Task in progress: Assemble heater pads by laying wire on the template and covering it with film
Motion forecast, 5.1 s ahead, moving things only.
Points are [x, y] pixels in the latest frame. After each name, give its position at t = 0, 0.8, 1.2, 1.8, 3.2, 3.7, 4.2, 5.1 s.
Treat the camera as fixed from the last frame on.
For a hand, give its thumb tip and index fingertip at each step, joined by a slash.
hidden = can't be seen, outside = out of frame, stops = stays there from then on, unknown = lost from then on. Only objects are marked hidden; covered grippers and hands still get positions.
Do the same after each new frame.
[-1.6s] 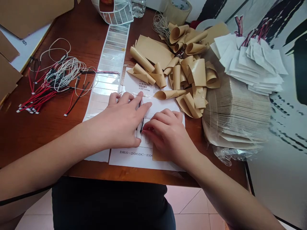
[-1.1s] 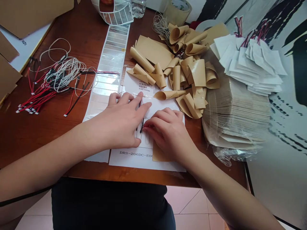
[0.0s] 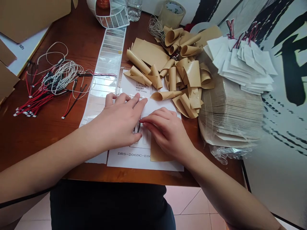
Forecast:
left hand: [140, 129]/[145, 101] [128, 113]/[137, 96] [130, 112]/[137, 97] [132, 112]/[138, 97] [135, 114]/[137, 95] stops
right hand: [145, 121]/[139, 124] [140, 131]/[138, 133] [140, 130]/[138, 135] [139, 130]/[139, 134] [144, 127]/[142, 132] [142, 131]/[144, 133] [138, 132]/[144, 136] [140, 133]/[143, 138]

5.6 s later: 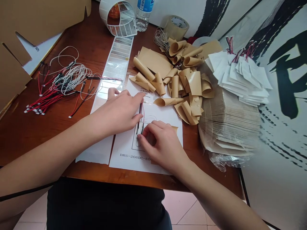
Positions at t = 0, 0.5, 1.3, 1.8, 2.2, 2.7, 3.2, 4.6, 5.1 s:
left hand: [140, 112]/[142, 99] [135, 108]/[144, 111] [143, 118]/[143, 120] [139, 117]/[143, 118] [136, 112]/[145, 113] [134, 107]/[139, 106] [135, 108]/[138, 107] [130, 106]/[139, 108] [138, 108]/[139, 108]
right hand: [141, 135]/[146, 140] [140, 133]/[147, 140] [143, 135]/[148, 141] [139, 135]/[148, 140] [147, 132]/[151, 141] [151, 132]/[149, 134] [153, 132]/[144, 131] [154, 131]/[150, 134] [153, 135]/[145, 132]

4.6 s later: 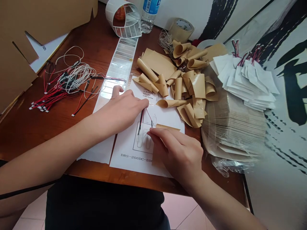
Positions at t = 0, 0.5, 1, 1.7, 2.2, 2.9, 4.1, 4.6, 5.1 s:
left hand: [132, 106]/[141, 109] [141, 108]/[141, 109] [142, 107]/[143, 109] [143, 108]/[142, 108] [143, 108]/[142, 109] [143, 108]/[142, 109] [142, 110]/[143, 109] [142, 112]/[143, 109] [142, 109]/[142, 111]
right hand: [156, 132]/[152, 135] [155, 136]/[147, 133] [153, 133]/[151, 139] [148, 136]/[144, 146] [150, 135]/[146, 138] [147, 135]/[144, 140] [147, 135]/[144, 140] [144, 135]/[137, 131] [145, 130]/[142, 132]

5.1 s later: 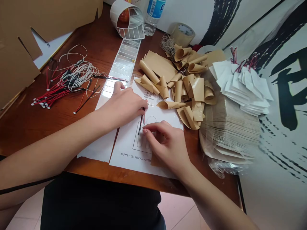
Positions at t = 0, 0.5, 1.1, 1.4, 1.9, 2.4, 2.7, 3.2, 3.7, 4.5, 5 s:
right hand: [146, 130]/[143, 132] [139, 133]/[144, 127] [142, 135]/[139, 128] [145, 134]/[144, 130] [153, 134]/[147, 130] [153, 133]/[151, 131] [152, 132]/[154, 132] [154, 133]/[145, 134] [152, 132]/[146, 132] [150, 136]/[146, 146] [151, 137]/[146, 146]

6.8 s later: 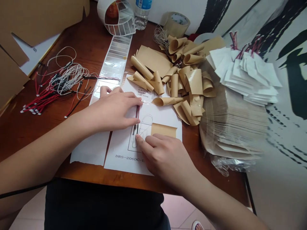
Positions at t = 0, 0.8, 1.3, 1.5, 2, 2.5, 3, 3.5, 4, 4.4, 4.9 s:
left hand: [139, 120]/[141, 107] [137, 114]/[141, 104] [137, 111]/[141, 104] [136, 107]/[141, 104] [135, 105]/[141, 105] [134, 103]/[141, 104] [134, 103]/[141, 104] [138, 116]/[142, 104] [137, 113]/[142, 103] [135, 122]/[143, 104] [133, 122]/[142, 104]
right hand: [147, 144]/[139, 139] [143, 137]/[136, 135] [152, 128]/[142, 123] [151, 122]/[139, 115] [148, 119]/[142, 124] [147, 133]/[143, 134] [145, 131]/[143, 135] [153, 139]/[145, 144] [143, 145]/[143, 151] [137, 152]/[136, 157] [138, 156]/[138, 164]

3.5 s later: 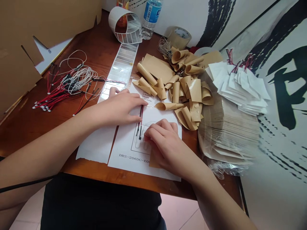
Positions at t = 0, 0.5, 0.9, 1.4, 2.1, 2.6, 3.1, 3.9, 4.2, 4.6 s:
left hand: [142, 118]/[146, 107] [141, 115]/[146, 106] [139, 124]/[147, 107] [137, 123]/[146, 107] [140, 115]/[146, 107] [141, 108]/[144, 110] [142, 123]/[146, 107] [140, 127]/[146, 107] [142, 122]/[146, 107] [142, 125]/[146, 107]
right hand: [156, 141]/[148, 145] [146, 145]/[146, 151] [141, 151]/[139, 157] [142, 155]/[141, 162] [142, 153]/[142, 162] [142, 154]/[142, 163] [143, 154]/[143, 164] [143, 154]/[141, 163] stops

